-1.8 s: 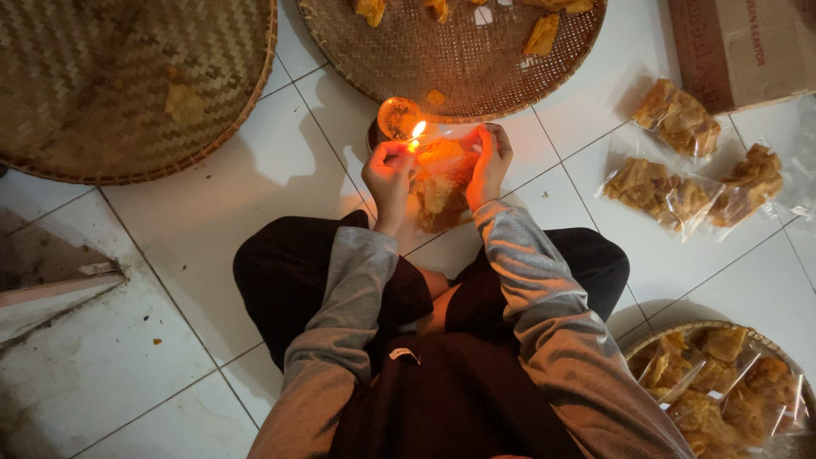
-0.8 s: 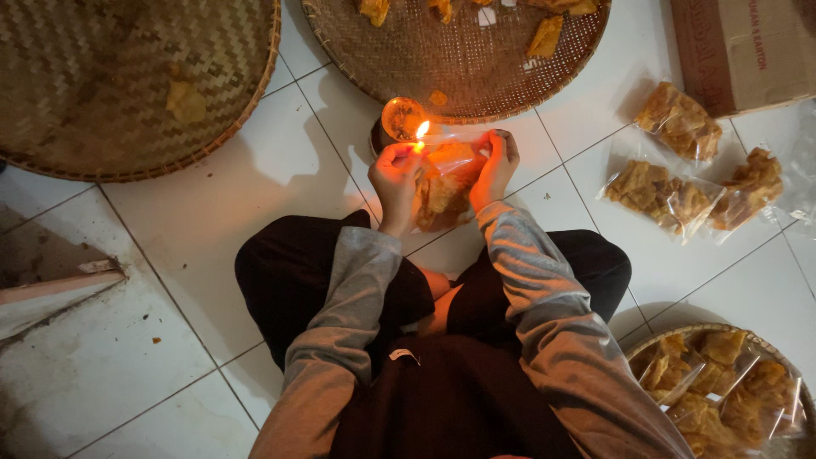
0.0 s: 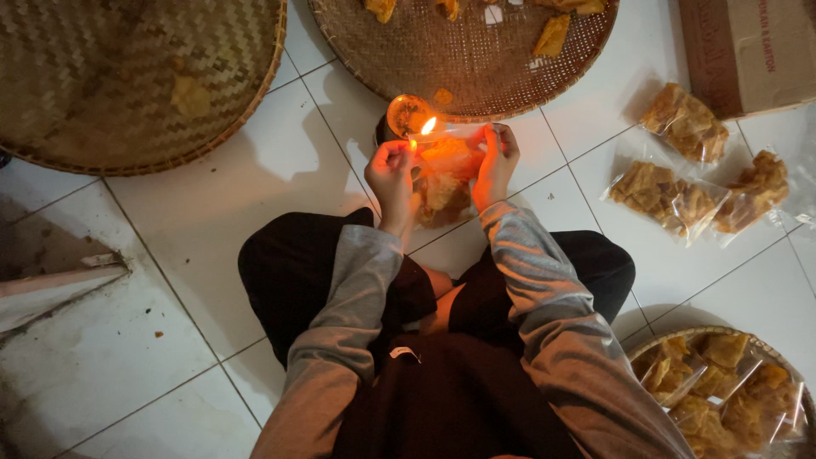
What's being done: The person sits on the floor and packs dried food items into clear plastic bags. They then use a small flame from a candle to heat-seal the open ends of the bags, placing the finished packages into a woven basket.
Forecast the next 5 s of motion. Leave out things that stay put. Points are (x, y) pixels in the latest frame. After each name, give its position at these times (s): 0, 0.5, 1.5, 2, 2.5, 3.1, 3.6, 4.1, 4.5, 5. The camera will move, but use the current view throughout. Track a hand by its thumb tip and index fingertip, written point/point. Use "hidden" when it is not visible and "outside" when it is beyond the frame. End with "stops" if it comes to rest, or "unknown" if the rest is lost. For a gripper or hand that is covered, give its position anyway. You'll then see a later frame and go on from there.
clear plastic bag of chips: (445, 180) (448, 175) (453, 194) (585, 167) (793, 217) hidden hidden hidden hidden hidden
round open-weave bamboo sieve tray: (464, 29) (464, 29) (464, 29) (464, 29) (464, 29) (486, 22) (539, 35) (548, 36) (555, 44) (559, 40)
left hand: (408, 146)/(409, 148) (426, 162)/(420, 158) (440, 167)/(432, 161) (482, 227)/(476, 209) (477, 225)/(470, 206) (477, 224)/(471, 206) (474, 224)/(470, 205) (475, 227)/(471, 206) (476, 229)/(473, 207) (481, 234)/(481, 217)
right hand: (489, 127)/(485, 133) (498, 125)/(509, 115) (502, 163)/(505, 159) (649, 172)/(650, 169) (622, 141)/(636, 126) (504, 129)/(506, 122) (560, 120)/(565, 118) (499, 169)/(500, 157) (575, 174)/(580, 169) (487, 20)/outside

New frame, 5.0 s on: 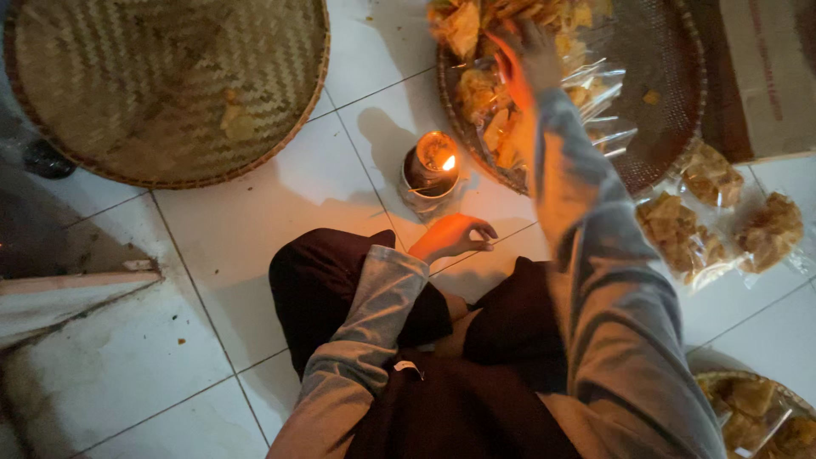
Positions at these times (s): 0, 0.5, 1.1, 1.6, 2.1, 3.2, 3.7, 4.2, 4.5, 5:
clear plastic bag of chips: (467, 24) (486, 23) (513, 184) (497, 193) (492, 233) (487, 194) (471, 199) (469, 219) (457, 217) (437, 215)
left hand: (492, 251)/(492, 236) (496, 241)/(484, 225) (514, 254)/(490, 181) (482, 253)/(475, 185) (470, 269)/(479, 205) (475, 238)/(460, 170) (468, 237)/(459, 178) (461, 227)/(457, 186) (462, 258)/(469, 213) (434, 212)/(433, 189)
right hand: (499, 56)/(492, 33) (523, 4)/outside (545, 152)/(554, 155) (494, 260)/(508, 168) (510, 280)/(483, 202) (480, 246)/(481, 175) (468, 240)/(469, 184) (469, 245)/(465, 199) (467, 267)/(487, 193) (452, 235)/(446, 208)

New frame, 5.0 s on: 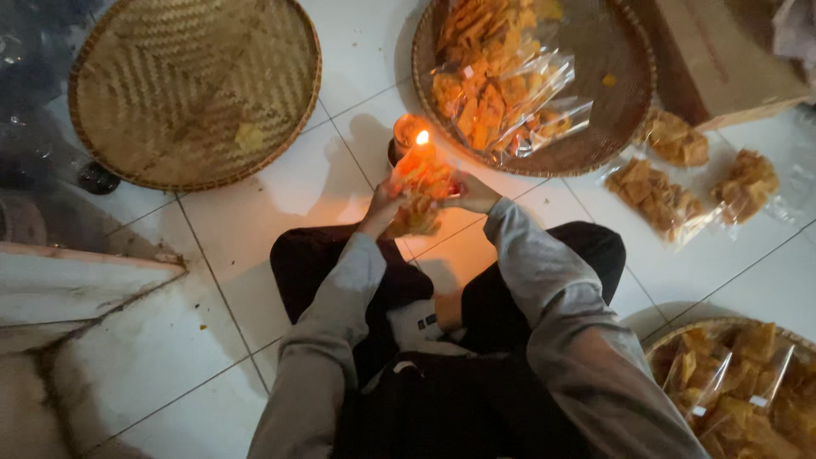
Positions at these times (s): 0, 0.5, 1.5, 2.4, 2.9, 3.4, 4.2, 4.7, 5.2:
clear plastic bag of chips: (420, 191) (427, 187) (419, 187) (415, 204) (409, 208) (412, 222) stops
left hand: (415, 187)/(415, 169) (424, 216)/(413, 174) (421, 214)/(410, 175) (405, 184)/(407, 173) (405, 193)/(410, 179) (410, 198)/(409, 193) (419, 218)/(421, 194) (414, 216)/(412, 198) (401, 185)/(404, 187)
right hand: (431, 205)/(426, 184) (430, 212)/(432, 168) (416, 201)/(420, 163) (417, 187)/(425, 168) (417, 186)/(417, 170) (421, 183)/(422, 177) (425, 184)/(427, 181) (429, 198)/(439, 198) (429, 187)/(448, 191)

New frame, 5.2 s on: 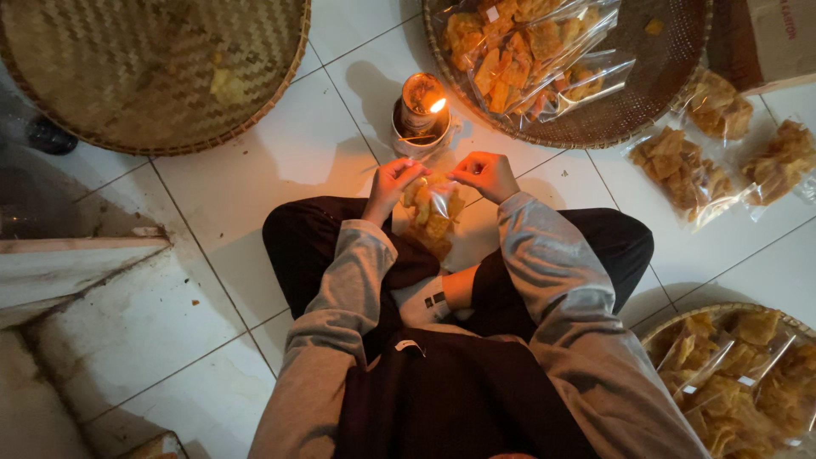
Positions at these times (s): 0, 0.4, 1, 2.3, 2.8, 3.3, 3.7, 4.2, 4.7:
clear plastic bag of chips: (432, 213) (426, 205) (447, 194) (456, 229) (457, 222) (449, 221) (450, 227) (438, 215) (425, 202)
left hand: (419, 168)/(421, 169) (399, 164)/(410, 157) (452, 218)/(448, 174) (451, 242)/(464, 205) (448, 240)/(459, 203) (448, 226)/(456, 205) (446, 232)/(457, 199) (446, 208)/(447, 186) (416, 169)/(424, 165)
right hand: (452, 173)/(474, 177) (451, 165)/(442, 163) (461, 179)/(459, 171) (464, 198)/(475, 187) (454, 192)/(450, 187) (477, 165)/(477, 163) (456, 191)/(456, 186) (487, 160)/(482, 137) (447, 189)/(447, 171)

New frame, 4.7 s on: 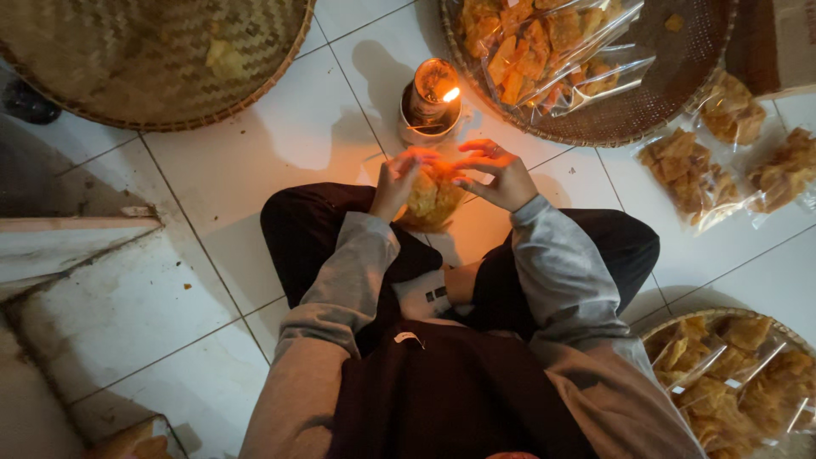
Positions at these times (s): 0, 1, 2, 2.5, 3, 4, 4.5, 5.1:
clear plastic bag of chips: (431, 194) (433, 193) (418, 201) (450, 183) (448, 170) (448, 169) (443, 164) (444, 163)
left hand: (422, 159)/(431, 155) (398, 148)/(421, 151) (386, 142)/(411, 152) (416, 158)/(422, 147) (413, 141)/(421, 141) (449, 133)/(443, 127) (444, 128)/(434, 122) (442, 124)/(431, 118)
right hand: (456, 182)/(456, 164) (464, 158)/(476, 132) (436, 185)/(431, 176) (481, 150)/(473, 145) (488, 137)/(484, 134) (480, 142)/(481, 116) (463, 125)/(463, 121) (464, 117)/(466, 113)

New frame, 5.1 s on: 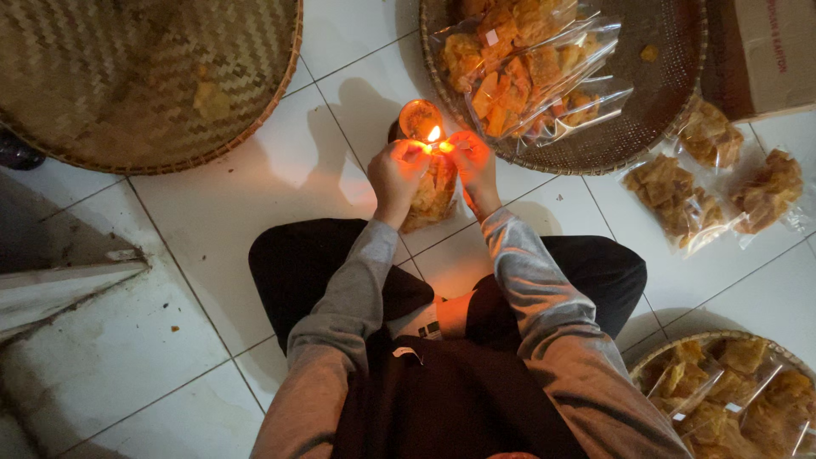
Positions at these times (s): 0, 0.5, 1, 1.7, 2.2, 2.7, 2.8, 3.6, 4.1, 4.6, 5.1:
left hand: (427, 154)/(416, 149) (424, 153)/(416, 149) (420, 154)/(413, 152) (415, 158)/(408, 155) (411, 159)/(405, 156) (406, 160)/(400, 159) (405, 161)/(399, 160) (400, 162)/(394, 161) (408, 167)/(400, 166) (425, 176)/(418, 174) (422, 166)/(416, 161)
right hand: (448, 147)/(449, 144) (445, 145)/(447, 143) (446, 146)/(447, 143) (447, 145)/(447, 141) (445, 146)/(442, 144) (441, 148)/(437, 144) (440, 148)/(436, 144) (440, 147)/(434, 146) (451, 154)/(462, 141) (467, 162)/(470, 156) (455, 157)/(455, 156)

